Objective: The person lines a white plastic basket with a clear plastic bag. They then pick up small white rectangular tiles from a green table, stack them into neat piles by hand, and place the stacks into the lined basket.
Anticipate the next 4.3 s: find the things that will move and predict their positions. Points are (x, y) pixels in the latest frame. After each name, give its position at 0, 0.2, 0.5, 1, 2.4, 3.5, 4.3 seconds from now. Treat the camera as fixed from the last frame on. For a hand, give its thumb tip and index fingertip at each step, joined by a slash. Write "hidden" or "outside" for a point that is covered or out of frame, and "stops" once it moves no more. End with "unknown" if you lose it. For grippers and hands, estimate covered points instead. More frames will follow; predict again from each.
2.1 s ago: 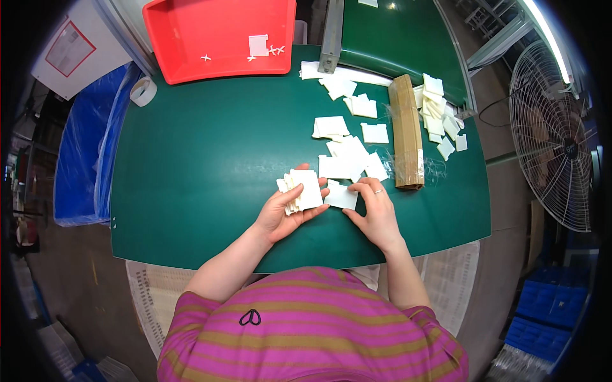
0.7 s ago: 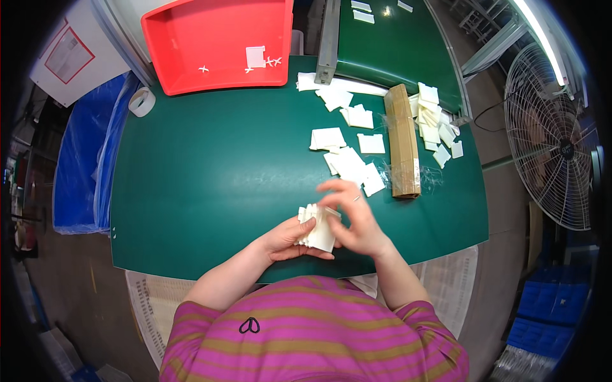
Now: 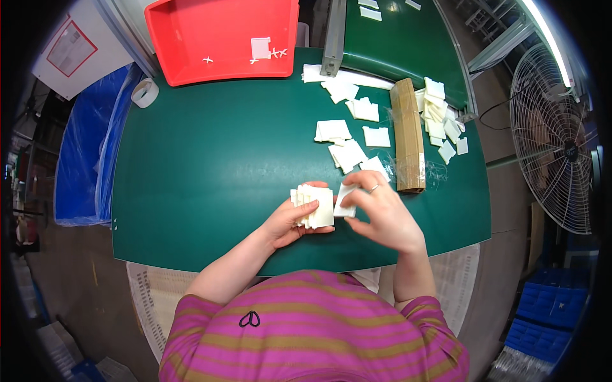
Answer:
stack of white tiles: (314, 206) (315, 213) (314, 205) (316, 206) (324, 236) (310, 209) (314, 209)
white tile: (375, 169) (375, 169) (371, 170) (345, 221) hidden hidden hidden
left hand: (317, 200)/(325, 185) (320, 205)/(327, 190) (316, 201)/(323, 178) (316, 200)/(329, 186) (321, 233)/(339, 219) (284, 211)/(295, 176) (307, 222)/(309, 188)
right hand: (353, 216)/(350, 203) (330, 231)/(319, 197) (370, 182)/(378, 164) (349, 208)/(350, 209) (336, 244)/(308, 214) (308, 224)/(315, 184) (313, 220)/(320, 179)

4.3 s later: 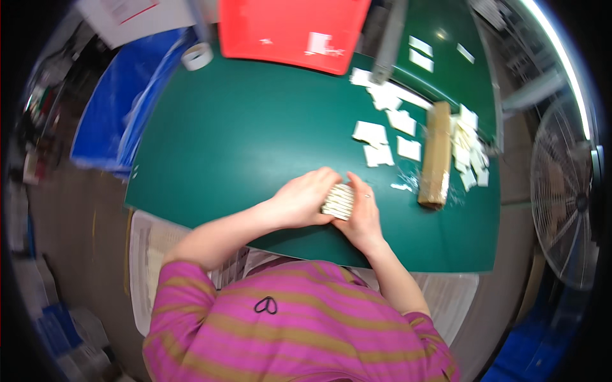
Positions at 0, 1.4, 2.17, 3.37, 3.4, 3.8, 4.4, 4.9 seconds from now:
stack of white tiles: (338, 202) (182, 327) (178, 326) hidden hidden hidden hidden hidden
white tile: (379, 156) hidden hidden (365, 173) (366, 174) (335, 167) hidden hidden
white tile: (370, 133) (370, 133) (370, 133) (370, 133) (370, 133) (370, 133) (364, 133) (365, 163)
left hand: (329, 212)/(339, 180) (192, 334)/(175, 331) (190, 331)/(171, 324) (323, 166)/(333, 151) (342, 165)/(351, 150) (339, 153)/(345, 140) (319, 140)/(331, 130) (332, 143)/(359, 151)
right hand: (334, 213)/(351, 174) (287, 205)/(274, 200) (293, 202)/(279, 199) (369, 189)/(377, 177) (369, 189)/(377, 178) (359, 159)/(363, 153) (357, 143)/(367, 134) (373, 155)/(366, 149)

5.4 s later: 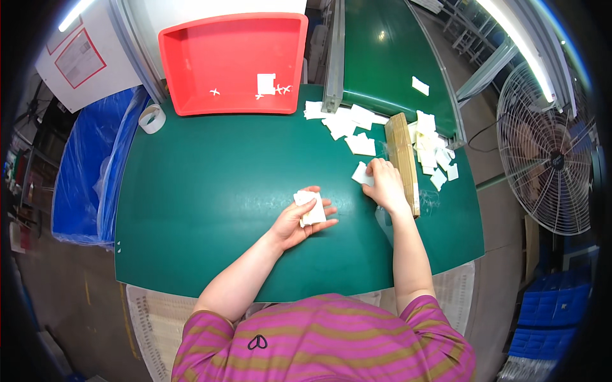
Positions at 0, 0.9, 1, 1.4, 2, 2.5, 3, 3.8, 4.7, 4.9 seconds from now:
stack of white tiles: (310, 207) (303, 196) (300, 196) (305, 196) (294, 189) (298, 190) (306, 190) (297, 187) (302, 190) (302, 189)
white tile: (361, 145) (335, 172) (316, 192) hidden hidden hidden hidden hidden hidden hidden
white tile: hidden (339, 125) (339, 125) (339, 125) (339, 125) (326, 139) hidden hidden hidden hidden
white tile: hidden (358, 118) (358, 118) (358, 118) (358, 118) (358, 118) (358, 118) (358, 118) (345, 134) (341, 162)
white tile: hidden hidden hidden hidden hidden hidden hidden hidden (343, 140) (329, 154)
left hand: (311, 199)/(317, 186) (293, 183)/(305, 172) (296, 185)/(304, 173) (304, 188)/(307, 175) (292, 181)/(293, 169) (293, 181)/(299, 168) (307, 187)/(308, 170) (300, 184)/(294, 167) (302, 185)/(304, 169) (299, 182)/(306, 169)
right hand: (372, 179)/(373, 171) (338, 173)/(346, 166) (316, 197)/(325, 184) (366, 147)/(360, 134) (312, 156)/(318, 151) (336, 145)/(334, 136) (343, 141)/(343, 126) (326, 141)/(331, 134) (354, 140)/(355, 132) (347, 153)/(343, 152)

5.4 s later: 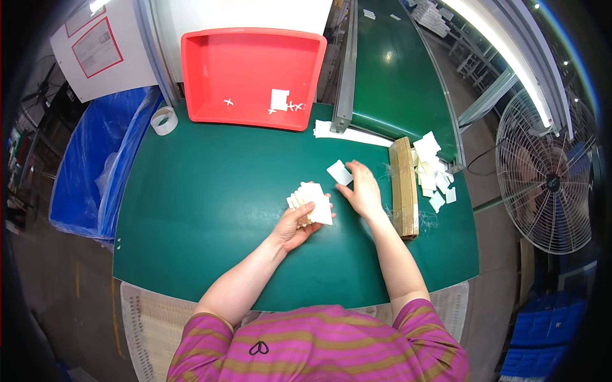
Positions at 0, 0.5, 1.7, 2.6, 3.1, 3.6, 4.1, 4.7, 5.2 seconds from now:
stack of white tiles: (311, 203) (317, 212) (328, 215) (328, 215) (324, 219) (326, 218) (333, 218) (336, 218) (272, 202)
left hand: (312, 202)/(315, 187) (313, 204)/(326, 201) (309, 213)/(314, 189) (324, 222)/(318, 190) (321, 237)/(316, 189) (319, 230)/(326, 202) (332, 234)/(334, 200) (327, 233)/(332, 201) (268, 224)/(258, 189)
right hand: (343, 182)/(350, 164) (344, 220)/(328, 206) (319, 237)/(333, 195) (321, 229)/(330, 197) (322, 231)/(328, 201) (322, 229)/(335, 197) (323, 231)/(339, 192) (326, 230)/(340, 193) (327, 225)/(341, 188)

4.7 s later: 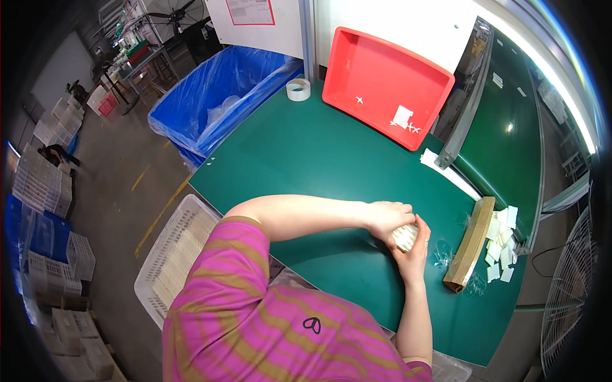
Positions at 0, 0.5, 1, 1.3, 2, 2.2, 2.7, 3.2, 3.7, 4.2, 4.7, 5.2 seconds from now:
stack of white tiles: (405, 237) (362, 194) (160, 295) (185, 320) (194, 322) hidden hidden hidden hidden hidden hidden hidden
white tile: (493, 272) (493, 272) (493, 272) (493, 272) (493, 272) (493, 272) (493, 272) (493, 272) (488, 277) (436, 305) (436, 301) hidden
white tile: (507, 274) (507, 274) (507, 274) (507, 274) (507, 274) (507, 274) (507, 274) (507, 274) (507, 274) (507, 274) (452, 298) hidden
left hand: (392, 246)/(410, 222) (351, 210)/(356, 179) (168, 302)/(152, 296) (190, 330)/(175, 321) (194, 322)/(180, 310) (197, 321)/(180, 310) (175, 231)/(153, 217) (402, 289)/(416, 290) (444, 294)/(449, 296) (448, 296)/(450, 308) (448, 281)/(453, 300) (445, 297)/(452, 304)
right hand: (393, 244)/(420, 216) (396, 239)/(422, 213) (412, 231)/(413, 223) (418, 230)/(416, 225) (427, 232)/(425, 229) (427, 233)/(424, 230) (411, 241)/(412, 239) (460, 300)/(462, 296) (480, 283)/(488, 280) (499, 272)/(511, 275) (453, 310)/(461, 297) (479, 257)/(488, 259)

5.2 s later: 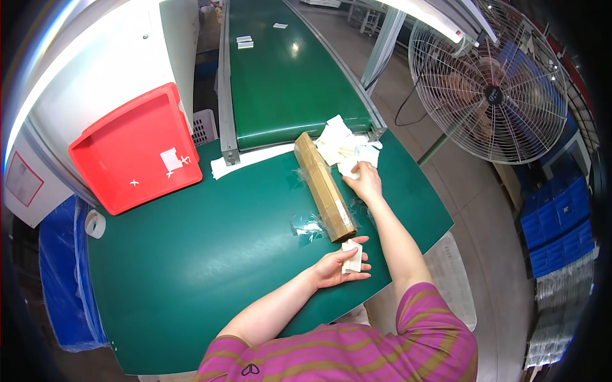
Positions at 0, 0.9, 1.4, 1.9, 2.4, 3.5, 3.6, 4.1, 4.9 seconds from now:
white tile: (349, 170) (365, 248) hidden hidden hidden hidden hidden hidden hidden
white tile: hidden (363, 192) (363, 192) (370, 211) hidden hidden hidden hidden hidden
white tile: hidden hidden hidden hidden (330, 152) (331, 158) (329, 157) (373, 231) hidden
right hand: (346, 179)/(356, 171) (369, 254)/(365, 242) (371, 224)/(371, 212) (378, 226)/(374, 210) (363, 184)/(361, 171) (337, 173)/(336, 162) (336, 164)/(337, 159) (382, 236)/(382, 227) (353, 176)/(355, 160)

